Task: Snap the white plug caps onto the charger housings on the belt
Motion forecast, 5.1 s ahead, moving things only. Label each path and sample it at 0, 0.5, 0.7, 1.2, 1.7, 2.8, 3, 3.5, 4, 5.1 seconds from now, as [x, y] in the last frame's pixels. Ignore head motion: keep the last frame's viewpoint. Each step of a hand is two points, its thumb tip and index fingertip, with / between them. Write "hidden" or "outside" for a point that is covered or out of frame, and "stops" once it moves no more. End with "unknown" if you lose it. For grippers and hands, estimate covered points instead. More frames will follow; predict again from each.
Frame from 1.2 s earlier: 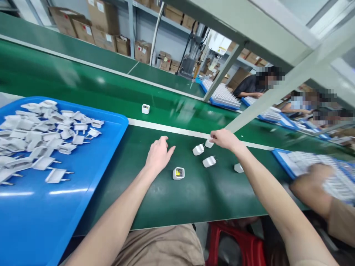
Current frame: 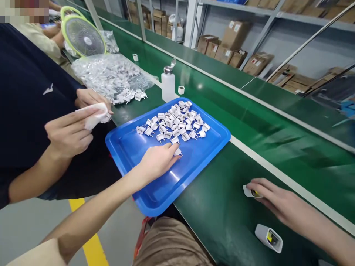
white charger housing: [252, 191] [259, 195] [259, 195] [261, 201] [257, 204] [335, 229] outside stops
white two-pin plug cap: [177, 151] [219, 201] [278, 226] [278, 204] [258, 205] [341, 228] hidden hidden hidden outside
white two-pin plug cap: hidden hidden hidden hidden [181, 169] [181, 169] [181, 169] [181, 169] [181, 169] [288, 218]
white charger with plug cap: [327, 237] [327, 237] [327, 237] [327, 237] [327, 237] [327, 237] [327, 237] [346, 265] hidden outside
left hand: [176, 156]/[175, 152] [225, 205]/[219, 192] [287, 241]/[272, 222] [261, 206]/[263, 198] [264, 210]/[256, 201] [258, 223]/[256, 208] [242, 234]/[241, 225] [233, 225]/[234, 226] [238, 233]/[237, 231] [297, 228]/[279, 195]
right hand: [260, 195]/[245, 186] [297, 251]/[298, 251] [290, 245]/[279, 225] [283, 208]/[280, 206] [271, 206]/[265, 204] [347, 231]/[349, 234] outside outside/[343, 258] [281, 169]/[282, 157] [299, 226]/[290, 214]

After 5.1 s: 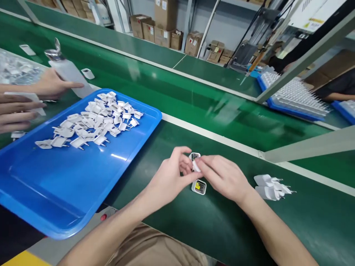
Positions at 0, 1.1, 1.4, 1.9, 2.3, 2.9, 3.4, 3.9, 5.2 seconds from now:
white charger housing: [199, 187] [199, 187] [199, 187] [199, 187] [199, 187] [199, 187] [200, 186] [200, 174] [203, 174]
white charger housing: [195, 157] [196, 163] [196, 163] [196, 164] [208, 158] [253, 176] [252, 172] [270, 173] [270, 173]
white two-pin plug cap: [196, 166] [201, 159] [199, 160] [200, 161] [214, 159] [261, 175] [261, 171] [280, 172] [280, 172]
left hand: [200, 171]/[191, 151] [199, 166]/[194, 159] [200, 166]/[193, 160] [201, 163]/[193, 161] [201, 169]/[195, 152] [201, 169]/[198, 164] [199, 195]/[198, 187] [199, 178]/[198, 174] [197, 172]/[198, 171]
right hand: [202, 169]/[195, 163] [200, 160]/[199, 155] [197, 161]/[197, 158] [194, 160]/[197, 160] [211, 160]/[217, 162] [257, 172]/[263, 176] [258, 168]/[262, 172] [222, 176]/[228, 164] [206, 179]/[204, 169]

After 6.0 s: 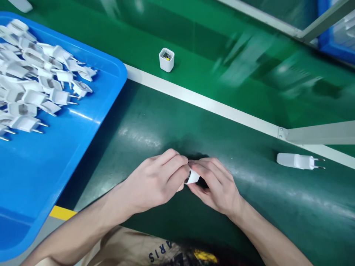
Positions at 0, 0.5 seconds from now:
left hand: [185, 173]/[183, 175] [179, 171]/[186, 162]

